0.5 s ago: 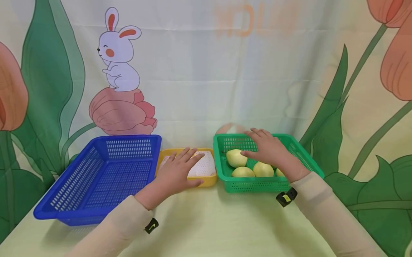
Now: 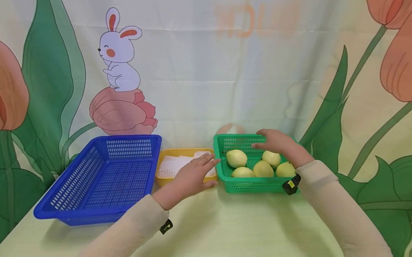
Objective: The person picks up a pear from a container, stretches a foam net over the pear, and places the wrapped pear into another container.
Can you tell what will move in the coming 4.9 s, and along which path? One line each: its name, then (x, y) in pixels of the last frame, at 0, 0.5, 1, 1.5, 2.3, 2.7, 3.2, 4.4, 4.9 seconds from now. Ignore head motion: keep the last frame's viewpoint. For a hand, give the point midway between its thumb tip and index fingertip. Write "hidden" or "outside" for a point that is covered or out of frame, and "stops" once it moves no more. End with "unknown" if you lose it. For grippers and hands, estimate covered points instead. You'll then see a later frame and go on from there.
yellow pear: (271, 158) (271, 158) (271, 158) (271, 158) (268, 157) (268, 157) (267, 157) hidden (274, 134)
left hand: (212, 167) (222, 174) (221, 178) (220, 175) (217, 176) stops
right hand: (245, 138) (255, 136) (260, 140) (259, 142) (255, 148) (256, 151) (253, 157) unknown

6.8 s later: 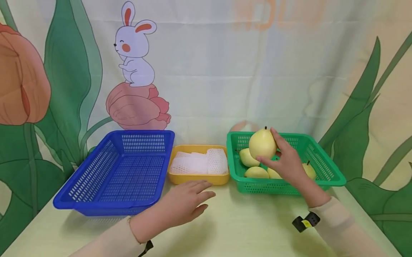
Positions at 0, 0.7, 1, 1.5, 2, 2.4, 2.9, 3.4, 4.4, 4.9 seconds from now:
yellow pear: (263, 145) (231, 164) (217, 179) (208, 192) (205, 195) (204, 196) stops
left hand: (205, 191) (188, 194) (188, 199) (184, 210) (181, 217) (180, 217) (179, 218) (179, 218) (193, 149) (197, 143)
right hand: (254, 142) (225, 158) (212, 173) (204, 185) (202, 189) (201, 190) (200, 191) (199, 190) (216, 205) (220, 215)

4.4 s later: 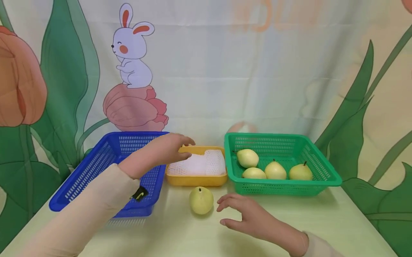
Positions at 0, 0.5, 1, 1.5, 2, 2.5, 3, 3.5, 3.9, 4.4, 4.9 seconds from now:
white foam net sleeve: (190, 164) (190, 164) (190, 164) (190, 164) (194, 164) (194, 159) (202, 151) (203, 166) (204, 169) (208, 166) (207, 165)
left hand: (190, 150) (195, 144) (192, 152) (191, 156) (189, 158) (190, 150) (198, 141) (194, 157) (197, 160) (203, 167) (201, 167)
right hand: (214, 206) (218, 215) (219, 221) (220, 225) (219, 227) (220, 225) (220, 213) (214, 193) (205, 186) (206, 175) (204, 172)

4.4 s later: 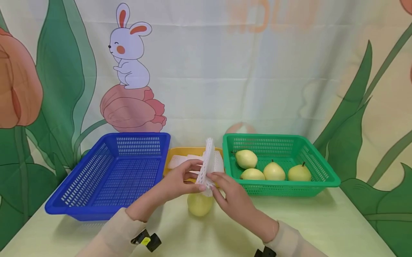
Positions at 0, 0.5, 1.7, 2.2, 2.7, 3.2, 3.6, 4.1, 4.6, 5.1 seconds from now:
white foam net sleeve: (206, 167) (205, 166) (201, 188) (201, 202) stops
left hand: (201, 168) (199, 168) (183, 190) (182, 200) (190, 198) (188, 200) (186, 200) (192, 192) stops
right hand: (205, 176) (202, 174) (211, 190) (211, 197) (211, 196) (207, 197) (210, 202) (201, 191) (200, 190) (203, 192)

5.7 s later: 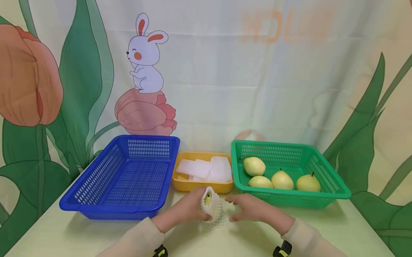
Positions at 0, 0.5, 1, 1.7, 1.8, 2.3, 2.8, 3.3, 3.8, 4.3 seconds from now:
yellow pear: (210, 207) (211, 207) (209, 203) (193, 179) (188, 176) (168, 154) (156, 141) (154, 141) (153, 142) (159, 151)
white foam net sleeve: (210, 208) (211, 207) (211, 203) (198, 178) (194, 175) (177, 152) (162, 140) (159, 141) (158, 141) (163, 149)
left hand: (206, 197) (206, 197) (203, 192) (188, 170) (184, 167) (165, 145) (155, 132) (155, 132) (153, 133) (159, 141)
right hand: (220, 201) (225, 201) (227, 198) (219, 196) (215, 196) (193, 199) (172, 199) (161, 200) (158, 203) (157, 201)

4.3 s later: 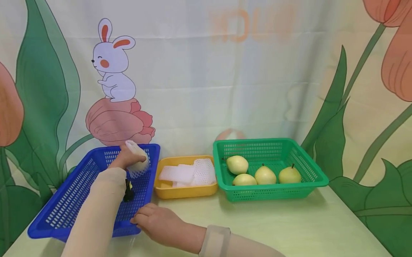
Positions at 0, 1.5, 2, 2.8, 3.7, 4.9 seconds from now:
yellow pear: (137, 160) (138, 173) stops
white foam net sleeve: (137, 159) (137, 171) stops
left hand: (139, 150) (138, 149) (145, 140) (157, 161) (170, 170) (219, 179)
right hand: (139, 214) (139, 214) (140, 214) (145, 211) (187, 178) (245, 137)

